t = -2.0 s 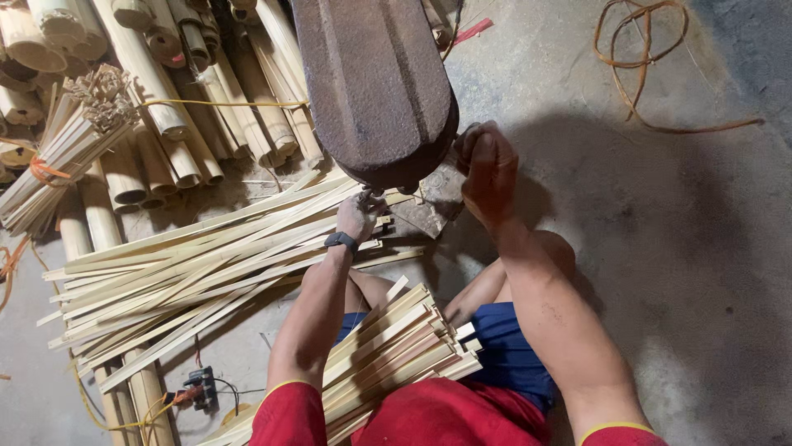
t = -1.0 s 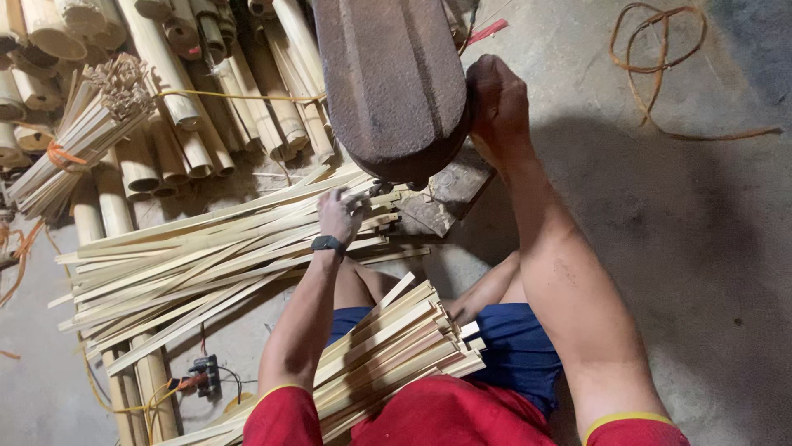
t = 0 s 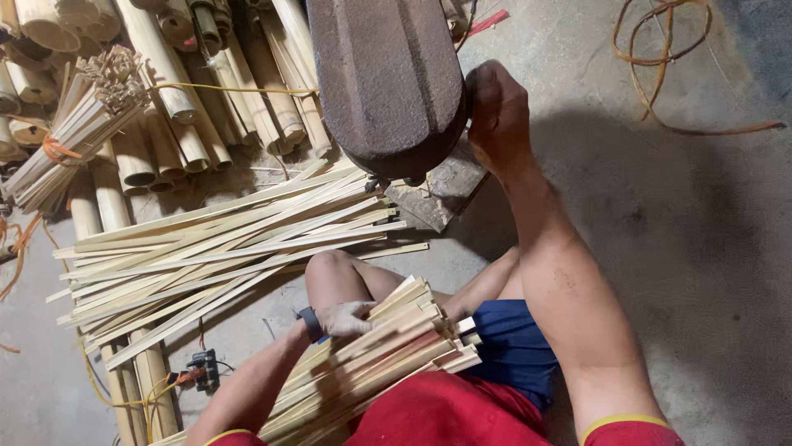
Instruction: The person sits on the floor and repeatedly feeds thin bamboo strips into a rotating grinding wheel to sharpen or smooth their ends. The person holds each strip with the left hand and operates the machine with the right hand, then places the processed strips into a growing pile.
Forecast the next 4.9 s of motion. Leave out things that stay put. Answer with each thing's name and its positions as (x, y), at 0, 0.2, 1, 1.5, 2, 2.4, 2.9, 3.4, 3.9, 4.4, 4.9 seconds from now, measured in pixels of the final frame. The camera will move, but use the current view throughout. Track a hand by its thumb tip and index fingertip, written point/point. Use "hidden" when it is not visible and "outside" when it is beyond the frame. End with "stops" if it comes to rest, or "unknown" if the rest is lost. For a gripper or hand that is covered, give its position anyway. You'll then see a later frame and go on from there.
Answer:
machine feed lever: (474, 89) (472, 90) (471, 95) (470, 98) (469, 102) (473, 101) (476, 132) (472, 145) (471, 153) (467, 88) (470, 92)
thin bamboo strip: hidden hidden hidden (273, 326) (250, 270) (252, 265) (250, 263) (251, 263) (250, 266) (247, 270) hidden
left hand: (363, 301)/(367, 278) (363, 316)/(362, 263) (353, 268)/(348, 248) (349, 251)/(355, 249) (379, 202)/(372, 201) (382, 197)/(379, 193) (385, 197)/(380, 194) (385, 197)/(380, 192) (384, 197)/(380, 195) (374, 202)/(368, 197) (348, 259)/(350, 256)
right hand: (484, 71)/(471, 97) (482, 76)/(469, 100) (480, 82)/(469, 106) (481, 82)/(472, 108) (479, 88)/(471, 113) (483, 87)/(475, 113) (493, 118)/(481, 142) (492, 129)/(479, 154) (493, 143)/(480, 165) (482, 70)/(467, 99) (487, 74)/(472, 104)

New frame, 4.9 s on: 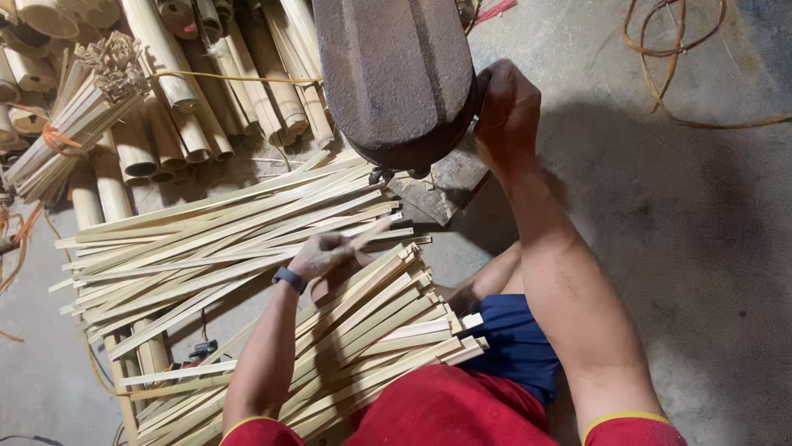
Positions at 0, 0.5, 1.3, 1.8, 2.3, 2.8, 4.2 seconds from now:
machine feed lever: (483, 85) (483, 92) (485, 93) (484, 92) (482, 116) (480, 139) (481, 73)
thin bamboo strip: (266, 320) (284, 279) (255, 246) (252, 237) (247, 240) (248, 239) hidden
left hand: (352, 253)/(354, 250) (388, 212)/(386, 205) (383, 201)/(381, 194) (385, 197)/(383, 187) (385, 197)/(382, 190) (384, 199)/(382, 192) (362, 268)/(362, 267)
right hand: (501, 67)/(485, 97) (502, 74)/(485, 104) (504, 79)/(486, 106) (500, 73)/(485, 104) (503, 99)/(488, 126) (506, 126)/(488, 150) (506, 50)/(478, 87)

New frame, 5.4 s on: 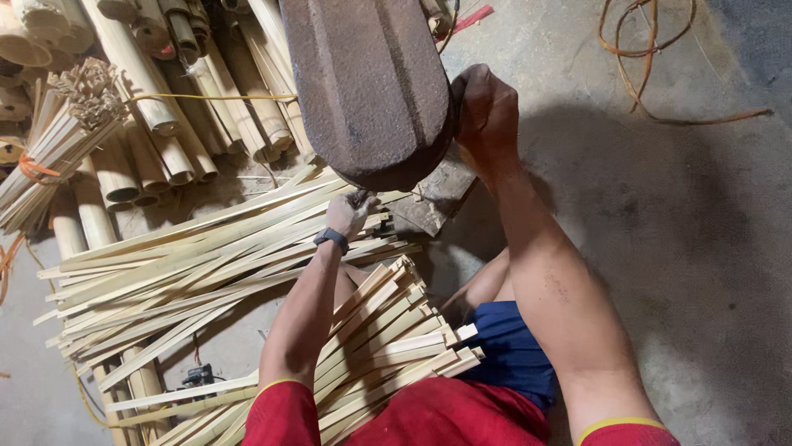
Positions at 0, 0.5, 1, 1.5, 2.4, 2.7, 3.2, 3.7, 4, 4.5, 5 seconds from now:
machine feed lever: (459, 93) (466, 131) (463, 145) (464, 150) (462, 83) (461, 87) (460, 91) (460, 95) (457, 97) (461, 96) (468, 108)
thin bamboo strip: (235, 251) (234, 251) (233, 250) (233, 250) (218, 243) (218, 243) hidden hidden hidden hidden hidden
thin bamboo strip: hidden hidden hidden hidden hidden hidden (264, 333) (262, 320) (252, 295) (237, 256) (237, 253)
left hand: (374, 199)/(372, 197) (374, 197)/(372, 193) (374, 198)/(373, 198) (375, 198)/(371, 195) (332, 218)/(322, 202) (356, 300)/(362, 292) (349, 274)/(350, 257) (350, 238)/(350, 223) (376, 224)/(374, 213) (372, 206)/(367, 200) (375, 201)/(372, 194)
right hand: (479, 70)/(458, 103) (489, 117)/(468, 142) (489, 127)/(472, 153) (487, 139)/(468, 160) (483, 64)/(459, 96) (479, 68)/(459, 99) (478, 76)/(462, 103) (478, 77)/(461, 106) (474, 79)/(461, 111) (476, 78)/(463, 110) (483, 93)/(470, 121)

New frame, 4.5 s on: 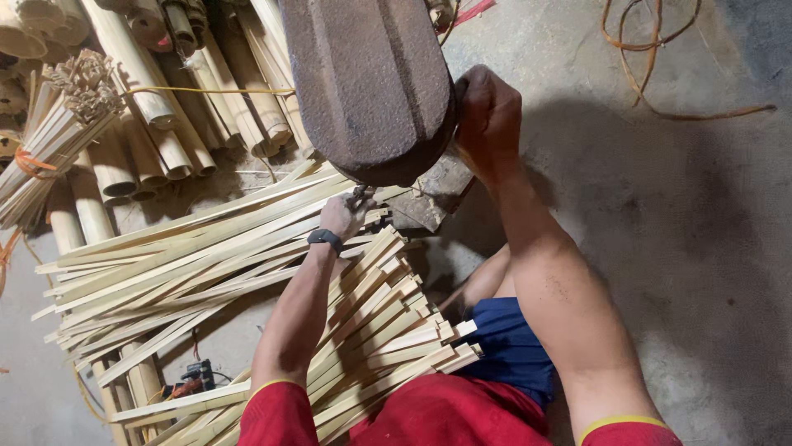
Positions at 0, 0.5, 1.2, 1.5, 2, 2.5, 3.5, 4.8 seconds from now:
machine feed lever: (460, 92) (468, 104) (465, 141) (464, 143) (459, 72) (460, 72) (461, 78) (459, 82)
thin bamboo strip: hidden hidden hidden hidden hidden hidden (270, 323) (233, 245)
left hand: (371, 202)/(366, 197) (374, 198)/(372, 191) (373, 198)/(370, 193) (373, 199)/(369, 196) (342, 207)/(334, 190) (339, 256)/(340, 251) (353, 245)/(351, 238) (372, 205)/(369, 198)
right hand: (477, 73)/(463, 106) (483, 88)/(470, 117) (486, 130)/(470, 153) (488, 126)/(472, 149) (482, 48)/(458, 87) (478, 50)/(457, 88) (475, 59)/(462, 93) (474, 63)/(459, 94)

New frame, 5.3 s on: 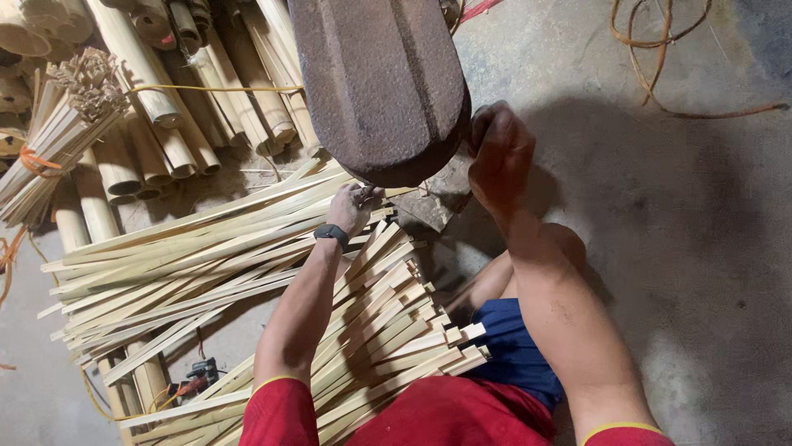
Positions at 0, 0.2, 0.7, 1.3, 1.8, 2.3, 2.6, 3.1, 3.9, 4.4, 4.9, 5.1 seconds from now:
machine feed lever: (476, 126) (475, 136) (472, 147) (474, 38) (527, 16) hidden hidden hidden hidden hidden hidden hidden
loose bunch of bamboo strips: (339, 358) (339, 358) (339, 358) (339, 358) (345, 368) (339, 390) (337, 382) (343, 371) stops
thin bamboo strip: hidden hidden hidden hidden hidden hidden (296, 373) (302, 386) (280, 321) (252, 249) (255, 240) (255, 240)
left hand: (375, 201)/(374, 192) (378, 200)/(372, 194) (377, 200)/(377, 190) (370, 210)/(376, 203) (374, 261)/(369, 238) (390, 312)/(384, 289) (355, 280)/(350, 261) (349, 315)/(341, 287) (355, 244)/(355, 237) (394, 202)/(392, 193) (391, 193)/(381, 188) (391, 193)/(381, 187)
right hand: (502, 115)/(479, 142) (501, 120)/(480, 147) (495, 138)/(478, 161) (506, 17)/(475, 46) (541, 3)/(509, 35) outside/(506, 28) outside/(507, 33) (528, 0)/(517, 37) (519, 10)/(507, 48) (519, 16)/(506, 54) (516, 16)/(502, 57) (532, 24)/(511, 64)

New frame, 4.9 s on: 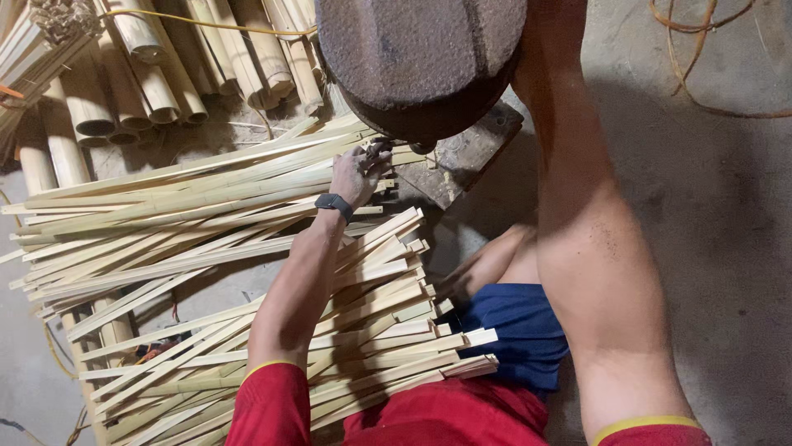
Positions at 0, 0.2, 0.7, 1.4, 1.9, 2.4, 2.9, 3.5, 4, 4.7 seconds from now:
machine feed lever: hidden hidden (526, 77) (522, 97) (513, 96) outside (518, 2) (514, 4) (523, 31) (513, 94)
thin bamboo strip: (229, 202) (230, 201) (231, 202) (229, 204) (230, 204) (209, 204) hidden hidden hidden hidden
thin bamboo strip: hidden hidden hidden hidden hidden hidden (252, 280) (230, 214) (229, 209) (230, 205)
left hand: (384, 166)/(373, 161) (384, 167)/(374, 159) (391, 168)/(392, 160) (390, 168)/(390, 161) (389, 169)/(392, 162) (345, 177)/(338, 159) (346, 213)/(353, 200) (376, 177)/(373, 169) (370, 175)/(372, 164) (375, 171)/(379, 166)
right hand: outside/(525, 16) outside/(535, 23) (582, 60)/(529, 98) (574, 80)/(530, 117) (553, 73)/(526, 102) outside outside outside (562, 15)/(514, 35) (548, 68)/(528, 115)

